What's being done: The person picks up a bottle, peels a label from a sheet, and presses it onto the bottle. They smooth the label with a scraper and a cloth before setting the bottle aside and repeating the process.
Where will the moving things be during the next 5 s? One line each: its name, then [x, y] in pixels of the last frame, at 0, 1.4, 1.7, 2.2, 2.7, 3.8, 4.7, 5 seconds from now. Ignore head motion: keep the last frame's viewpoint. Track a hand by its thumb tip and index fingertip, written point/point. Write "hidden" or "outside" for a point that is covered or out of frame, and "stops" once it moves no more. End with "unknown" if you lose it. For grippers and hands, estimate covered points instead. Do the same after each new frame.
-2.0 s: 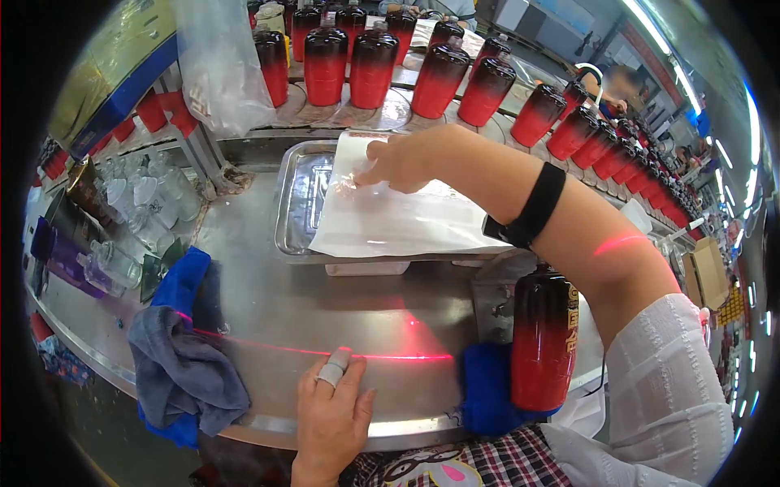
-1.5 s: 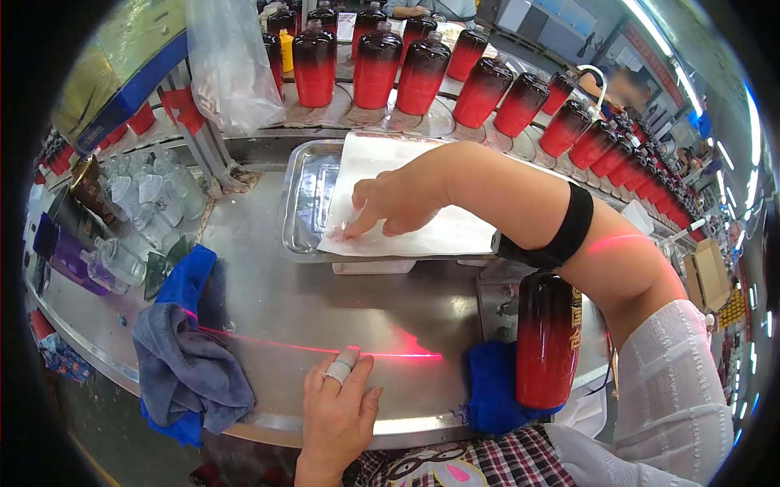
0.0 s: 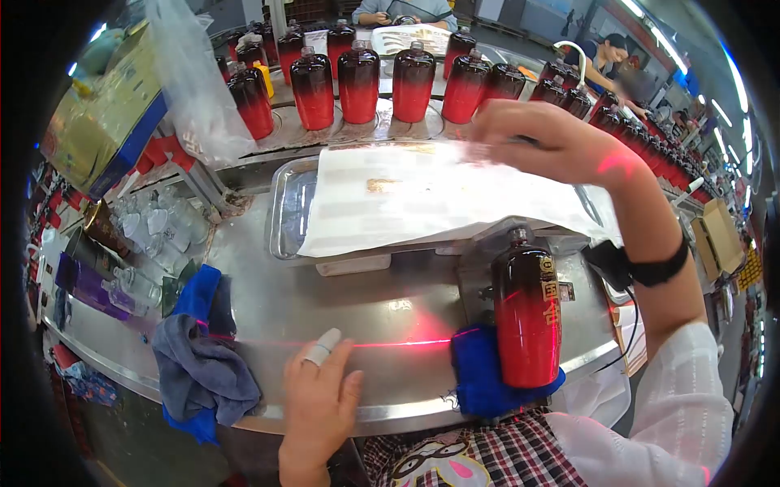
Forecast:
small clear label with gold text: [469, 151] [571, 244] [560, 225] [485, 236] [374, 342] [392, 360] [397, 365] [387, 347]
large white backing sheet: [439, 201] [459, 180] [445, 181] [383, 200] [346, 183] stops
left hand: [358, 377]/[346, 346] [354, 290]/[358, 258] [338, 287]/[340, 259] [262, 299]/[264, 273] [327, 362]/[326, 331] [371, 356]/[371, 355] [389, 382]/[394, 371] [371, 383]/[366, 348]
right hand: [495, 157]/[493, 154] [581, 250]/[579, 250] [575, 237]/[572, 227] [503, 255]/[497, 254] [390, 360]/[381, 353] [408, 380]/[413, 371] [407, 393]/[391, 358] [404, 380]/[392, 364]

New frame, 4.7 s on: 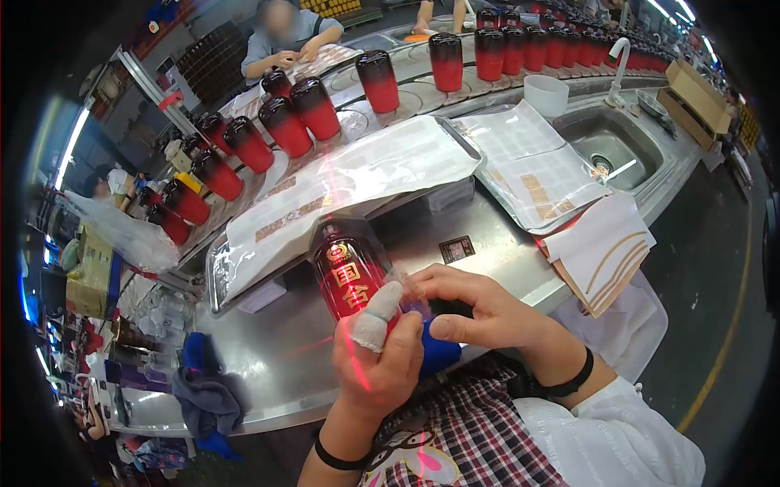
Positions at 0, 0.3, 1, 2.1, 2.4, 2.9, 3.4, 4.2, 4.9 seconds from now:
small clear label with gold text: [414, 306] [401, 292] [398, 311] [398, 298] [387, 290] [394, 307] [395, 313] [394, 310] [470, 178]
left hand: [416, 327]/[414, 312] [396, 330]/[379, 296] [388, 316]/[383, 313] [378, 310]/[372, 309] [378, 310]/[374, 306] [384, 319]/[377, 315] [390, 322]/[385, 317] [390, 324]/[386, 319] [365, 307]/[371, 298]
right hand: [429, 326]/[409, 302] [426, 318]/[410, 307] [403, 313]/[400, 297] [418, 294]/[423, 290] [411, 291]/[403, 271] [406, 302]/[404, 287] [407, 307]/[402, 291] [417, 302]/[403, 280] [458, 171]/[464, 173]

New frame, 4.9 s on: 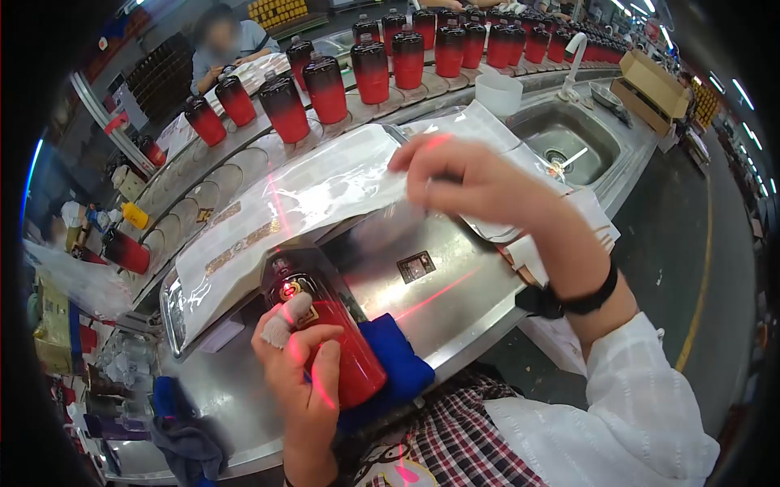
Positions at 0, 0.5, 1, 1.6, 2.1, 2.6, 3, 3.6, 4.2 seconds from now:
red and black bottle with gold lettering: [322, 331] [322, 331] [313, 346] [302, 335] stops
small clear label with gold text: [427, 197] [414, 211] [401, 226] [331, 409] [336, 395] [337, 395] [332, 394] [325, 383] [334, 379]
left hand: [330, 347]/[334, 336] [296, 365]/[284, 350] [308, 379]/[272, 341] [320, 408]/[319, 406] [335, 404]/[326, 398] [328, 406]/[320, 398] [316, 402]/[309, 398] [307, 386]/[292, 373] [316, 378]/[277, 348]
right hand: [414, 191]/[420, 193] [457, 149]/[476, 139] [399, 229]/[406, 221] [345, 405]/[346, 397] [347, 393]/[319, 372] [352, 396]/[358, 386] [343, 387]/[355, 379] [340, 378]/[351, 365] [346, 376]/[358, 364]

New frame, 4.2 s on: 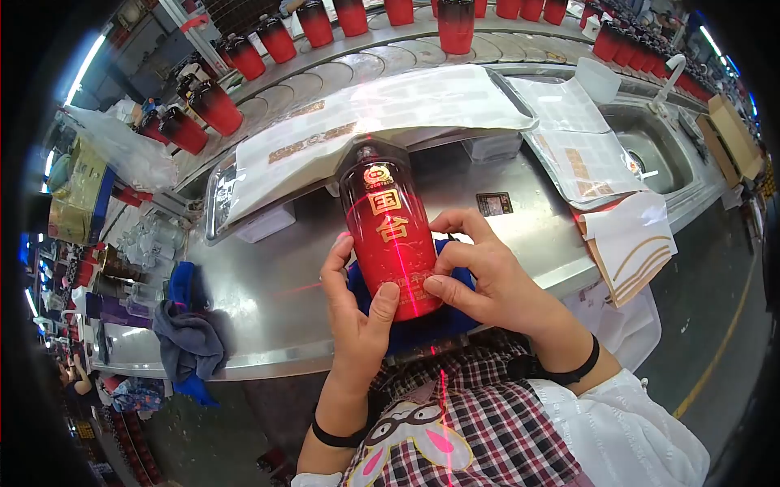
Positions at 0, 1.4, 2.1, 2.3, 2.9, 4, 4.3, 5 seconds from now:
dark green scraper: hidden hidden hidden hidden hidden hidden [458, 265] [428, 340]
left hand: [392, 282]/[351, 240] [411, 294]/[347, 233] [398, 291]/[350, 232] [387, 291]/[350, 233] [391, 295]/[352, 235] [389, 295]/[352, 233] [390, 293]/[352, 235] [384, 324]/[346, 261]
right hand: [429, 287]/[445, 278] [430, 296]/[450, 273] [432, 293]/[449, 271] [431, 293]/[450, 271] [432, 297]/[450, 273] [433, 291]/[449, 271] [453, 272]/[456, 237] [437, 335]/[434, 316]

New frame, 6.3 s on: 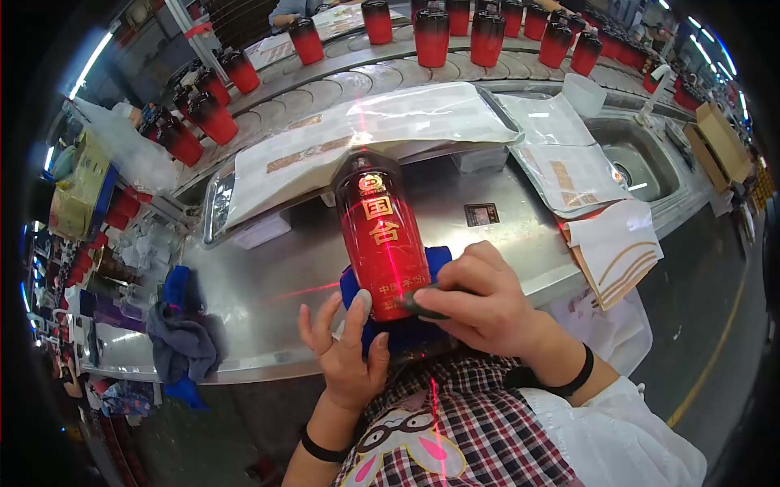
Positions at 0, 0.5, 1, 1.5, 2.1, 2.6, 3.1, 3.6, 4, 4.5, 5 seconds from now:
red and black bottle with gold lettering: [381, 237] [375, 246] [372, 241] [372, 246] [380, 242] [397, 252] [429, 263] [433, 262] [436, 263] [439, 265] [398, 281]
small clear label with gold text: [399, 292] [382, 296] [372, 294] [373, 297] [395, 296] [414, 306] [450, 322] [456, 321] [459, 321] [460, 322] [409, 334]
long gold strip label: [308, 152] [308, 152] [308, 152] [308, 152] [308, 152] [308, 152] [276, 157] [268, 161] [266, 161] [256, 164] [237, 148]
left hand: [383, 334]/[361, 300] [403, 312]/[364, 262] [399, 313]/[343, 261] [402, 309]/[341, 258] [410, 315]/[351, 260] [376, 326]/[345, 273] [360, 315]/[343, 269] [352, 313]/[336, 268] [353, 315]/[336, 270] [343, 309]/[328, 271] [251, 287]/[243, 264]
right hand: [433, 336]/[423, 317] [557, 259]/[545, 235] [623, 263]/[619, 247] [618, 263]/[621, 258] [621, 245]/[620, 232] [439, 107]/[417, 105] [368, 144]/[342, 144] [334, 155]/[325, 157] [335, 159]/[324, 156] [315, 175]/[303, 176] [328, 167]/[318, 160]

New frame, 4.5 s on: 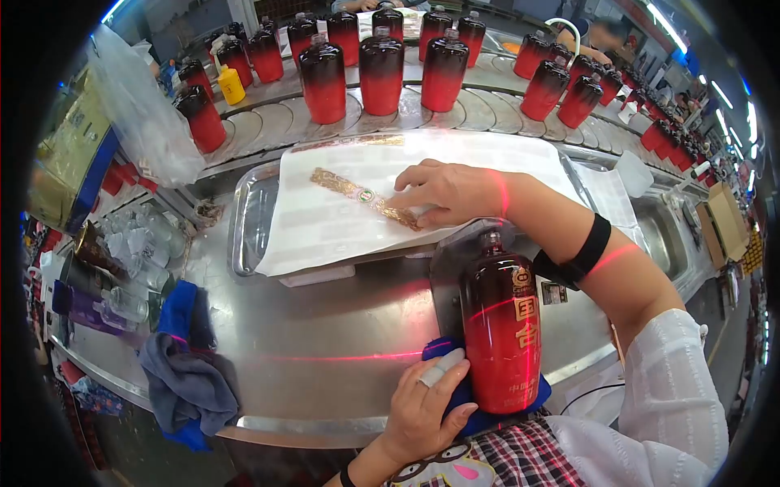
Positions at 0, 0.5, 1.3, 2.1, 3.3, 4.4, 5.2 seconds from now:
red and black bottle with gold lettering: [501, 328] [452, 334] stops
small clear label with gold text: [520, 388] [464, 392] stops
large white backing sheet: [408, 189] [408, 189] [405, 182] [372, 175] [342, 180] [322, 158] [366, 72]
long gold strip label: [366, 196] [371, 178] [371, 178] [371, 178] [267, 185] [261, 186] [335, 209]
left hand: [476, 405]/[461, 364] [358, 378]/[339, 341] [252, 190]/[250, 178] [239, 193]/[261, 157] [235, 213]/[236, 202] [239, 185]/[235, 193] [256, 123]/[254, 135]
right hand: [424, 224]/[406, 218] [482, 241]/[460, 222] [435, 229]/[427, 229] [382, 226]/[379, 225] [361, 214]/[355, 213] [339, 209]/[333, 210] [337, 237]/[330, 171]

